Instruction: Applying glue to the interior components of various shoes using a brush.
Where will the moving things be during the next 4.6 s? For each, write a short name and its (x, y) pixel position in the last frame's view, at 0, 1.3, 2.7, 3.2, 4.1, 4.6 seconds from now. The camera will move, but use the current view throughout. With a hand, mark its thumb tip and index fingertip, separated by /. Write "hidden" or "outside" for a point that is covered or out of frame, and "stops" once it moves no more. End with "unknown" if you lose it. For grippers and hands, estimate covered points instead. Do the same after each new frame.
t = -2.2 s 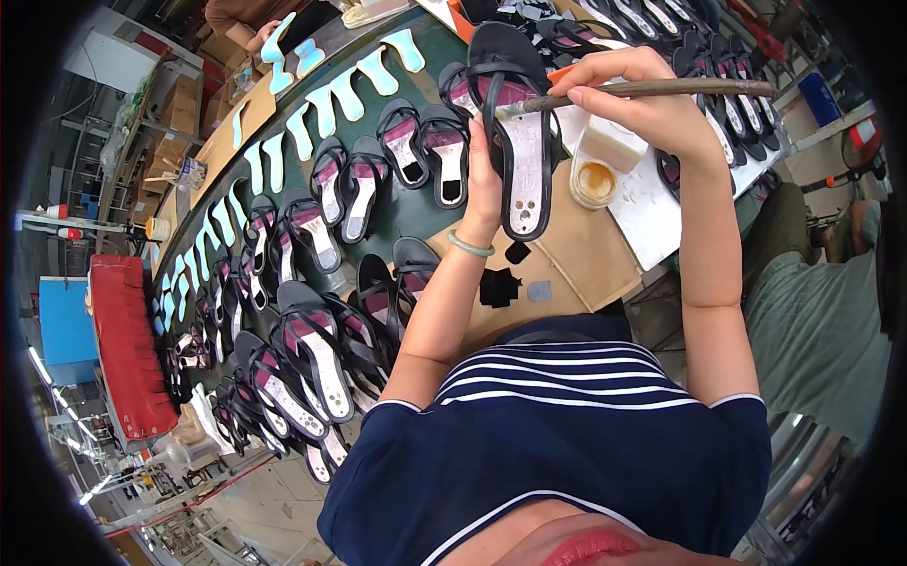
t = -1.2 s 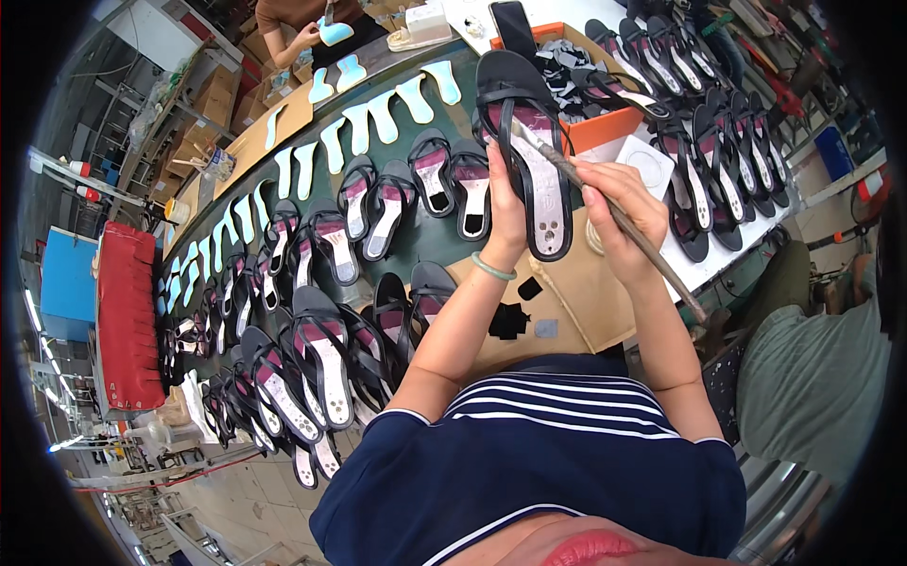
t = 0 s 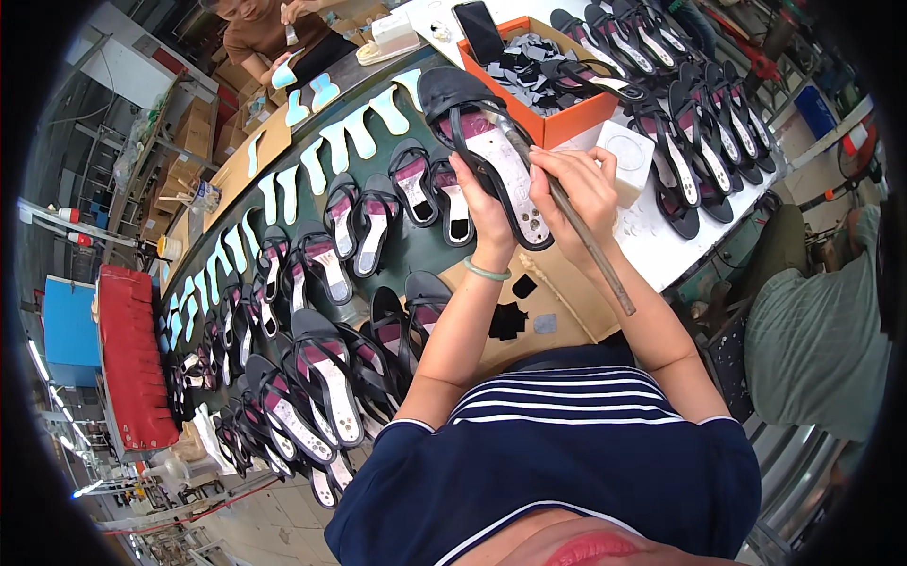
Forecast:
long wooden glue brush: (563, 202) (562, 237) (673, 209) (696, 224) (641, 182) (631, 215)
black strappy sandal with studded white insole: (492, 156) (460, 160) (476, 160) (469, 158) (521, 167) (516, 163)
left hand: (448, 159)/(489, 134) (441, 188)/(436, 153) (427, 149)/(467, 131) (426, 145)/(465, 133) (469, 148)/(520, 136) (463, 140)/(520, 129)
right hand: (537, 175)/(540, 159) (526, 193)/(530, 191) (645, 212)/(638, 211) (679, 221)/(667, 222) (621, 172)/(607, 170) (613, 207)/(602, 204)

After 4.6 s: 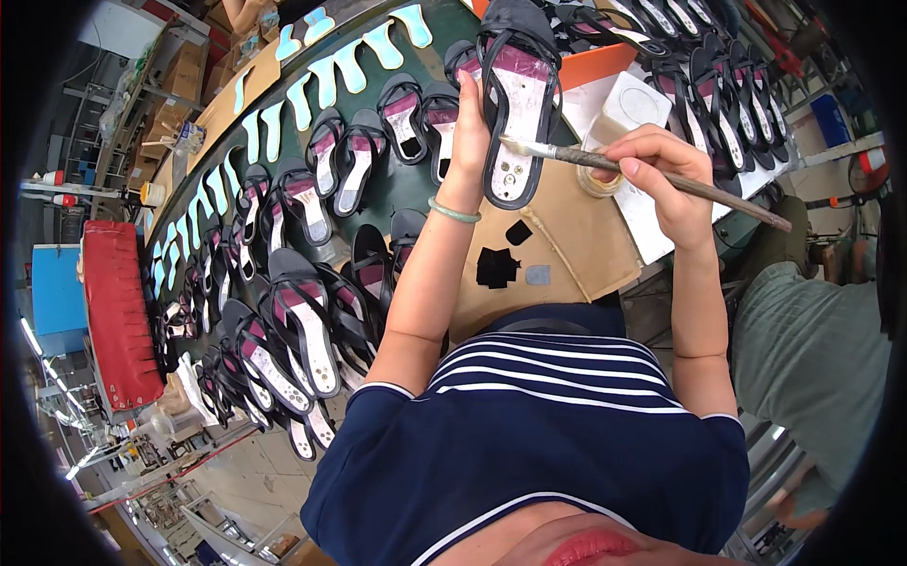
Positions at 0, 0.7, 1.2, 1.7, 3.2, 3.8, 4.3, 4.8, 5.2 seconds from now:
long wooden glue brush: (645, 173) (646, 176) (659, 134) (646, 114) (698, 171) (718, 165) (707, 114) (748, 118) (666, 145)
black strappy sandal with studded white insole: (519, 102) (538, 110) (579, 132) (595, 194) (566, 207) (555, 192) (541, 102) (554, 35) (437, 29)
left hand: (460, 71)/(526, 67) (488, 54)/(547, 61) (564, 48)/(606, 82) (627, 143)/(648, 145) (599, 124)/(600, 184) (586, 116)/(595, 176) (500, 61)/(558, 89) (501, 12)/(570, 21) (363, 22)/outside
right hand: (626, 161)/(613, 156) (628, 177)/(617, 174) (639, 159)/(629, 149) (622, 156)/(609, 150) (684, 201)/(668, 189) (675, 184)/(670, 182) (706, 98)/(686, 96) (779, 137)/(764, 118) (649, 146)/(648, 148)

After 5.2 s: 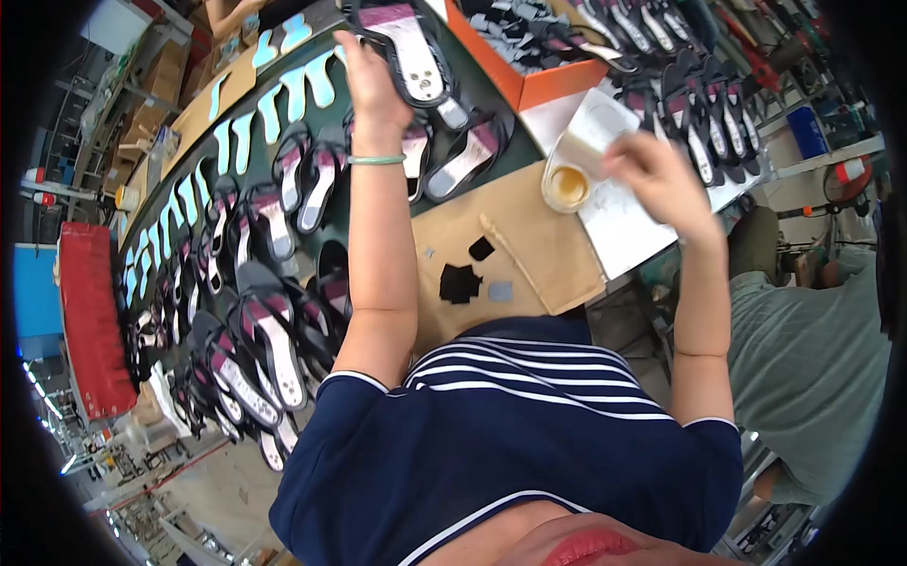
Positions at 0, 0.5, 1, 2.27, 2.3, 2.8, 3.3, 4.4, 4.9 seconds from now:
long wooden glue brush: (631, 163) (480, 225) (518, 115) (718, 199) (717, 202) (707, 215) (687, 220) (709, 249) (713, 255)
black strappy sandal with studded white insole: (404, 45) (331, 98) (473, 107) (534, 47) (534, 49) (517, 60) stops
small black fabric patch: (480, 249) (480, 248) (472, 167) hidden hidden (526, 79) stops
black sandal with grey heel patch: (468, 156) (468, 156) (468, 156) (468, 156) (468, 156) (468, 156) (477, 147) (476, 120) (480, 120)
left hand: (331, 36)/(402, 12) (272, 98)/(330, 66) (418, 77)/(492, 91) (522, 23)/(552, 42) (522, 26)/(549, 44) (434, 138)/(431, 138) (472, 144)/(473, 146) (471, 121)/(491, 123) (473, 113)/(488, 122)
right hand: (613, 164)/(612, 166) (495, 246)/(486, 233) (482, 164)/(484, 148) (702, 154)/(692, 151) (708, 158)/(696, 155) (721, 180)/(699, 164) (711, 179)/(693, 166) (731, 215)/(704, 206) (740, 223)/(711, 211)

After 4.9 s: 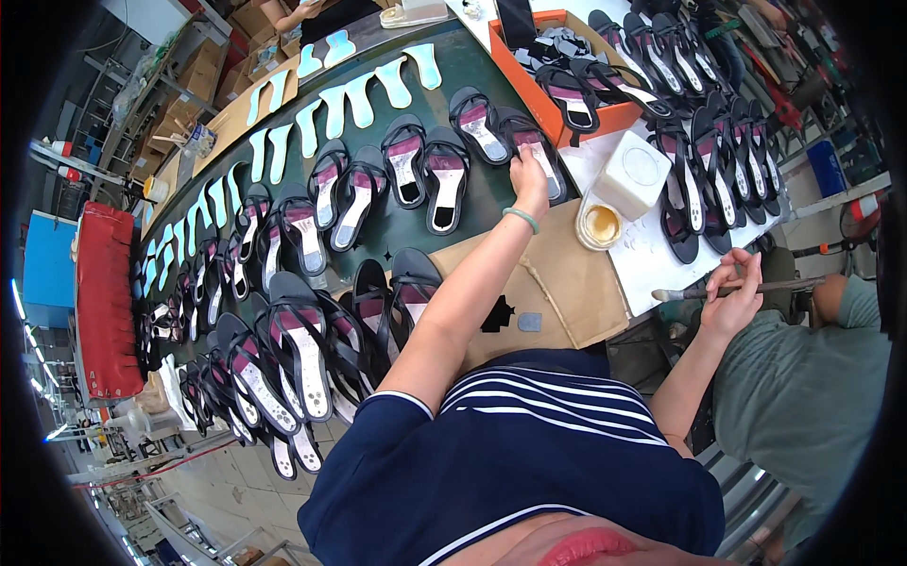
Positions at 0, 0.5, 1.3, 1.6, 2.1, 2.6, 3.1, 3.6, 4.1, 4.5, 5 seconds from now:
long wooden glue brush: (737, 290) (727, 285) (701, 257) (624, 214) (554, 167) (544, 167) (540, 174) (527, 175) (528, 179) (533, 184) (659, 210)
black sandal with grey heel patch: (479, 126) (479, 126) (474, 116) (481, 102) (497, 98) (491, 90) (486, 85) (483, 85) (481, 86) (481, 85) (495, 110)
left hand: (520, 144)/(532, 154) (521, 161)/(527, 165) (453, 123)/(474, 117) (468, 122)/(473, 111) (494, 144)/(498, 128) (496, 149)/(499, 134) (500, 154)/(495, 137) (508, 162)/(497, 140) (517, 167)/(502, 142) (522, 167)/(506, 142) (494, 153)/(490, 137)
right hand: (762, 260)/(737, 249) (775, 271)/(744, 231) (709, 258)/(697, 240) (606, 200)/(603, 176) (529, 141)/(537, 116) (524, 136)/(535, 116) (520, 142)/(533, 114) (505, 146)/(525, 124) (508, 131)/(523, 129) (515, 134)/(527, 136) (608, 155)/(609, 155)

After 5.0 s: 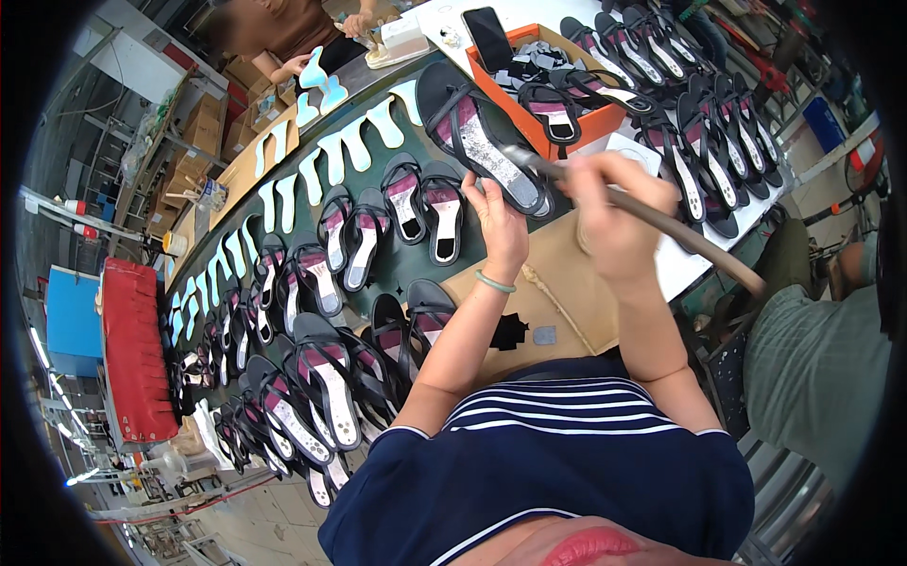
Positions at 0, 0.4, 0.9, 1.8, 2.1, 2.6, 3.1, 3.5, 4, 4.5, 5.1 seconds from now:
long wooden glue brush: (638, 209) (717, 182) (746, 248) (704, 190) (704, 172) (714, 215) (675, 218) (679, 188) (695, 231) (639, 203) (569, 227)
black sandal with grey heel patch: (478, 139) (479, 153) (471, 165) (461, 156) stops
black strappy sandal with studded white insole: (680, 173) (680, 173) (680, 173) (678, 168) (678, 153) (611, 162) (385, 163) (396, 162) (447, 165) (500, 167) (507, 172)
left hand: (483, 180)/(479, 164) (471, 176)/(476, 165) (457, 179)/(472, 172) (512, 170)/(484, 153) (527, 183)/(518, 164) (620, 185)/(632, 159) (338, 183)/(399, 138) (337, 175)/(412, 134) (387, 161)/(453, 144) (448, 162)/(503, 146) (457, 167)/(516, 155)
right hand: (578, 166)/(580, 165) (756, 202)/(734, 179) (758, 245)/(744, 228) (687, 211)/(708, 204) (685, 193)/(700, 207) (661, 242)/(671, 216) (648, 197)/(641, 221) (664, 158)/(654, 193) (680, 207)/(668, 234) (617, 193)/(608, 170) (547, 207)/(543, 180)

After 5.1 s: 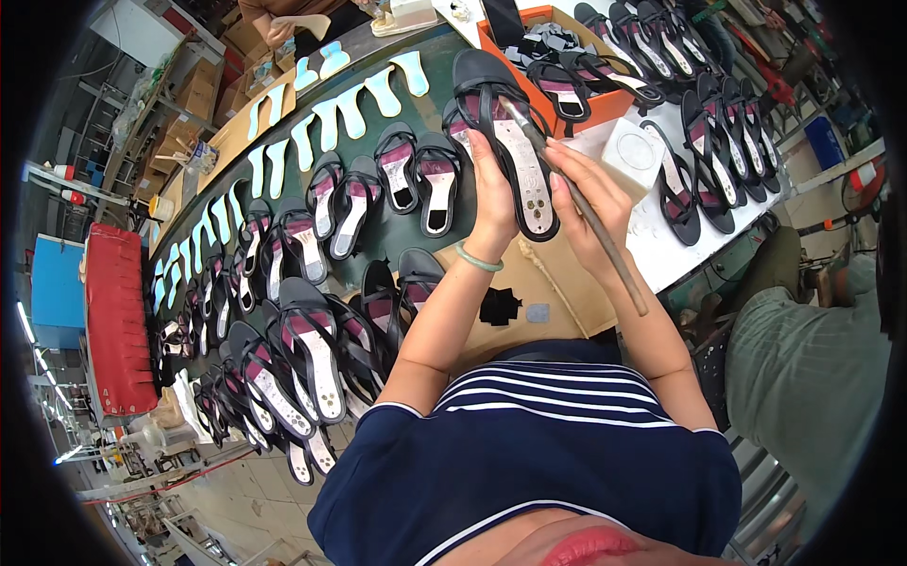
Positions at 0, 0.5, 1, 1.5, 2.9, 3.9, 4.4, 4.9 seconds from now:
long wooden glue brush: (577, 201) (564, 197) (571, 184) (568, 181) (627, 139) (661, 207) (696, 216) (692, 216)
black strappy sandal with studded white insole: (510, 146) (503, 145) (502, 146) (505, 146) (522, 147) (500, 129) (482, 145) (476, 141)
left hand: (464, 134)/(524, 128) (458, 140)/(511, 127) (456, 139)/(513, 123) (459, 138)/(520, 128) (473, 130)/(539, 122) (446, 120)/(496, 98) (428, 127)/(489, 114) (428, 127)/(479, 116)
right hand: (557, 179)/(555, 152) (548, 173)/(544, 148) (551, 163)/(550, 142) (546, 161)/(544, 141) (587, 126)/(573, 116) (641, 196)/(625, 192) (673, 211)/(668, 208) (667, 204)/(658, 205)

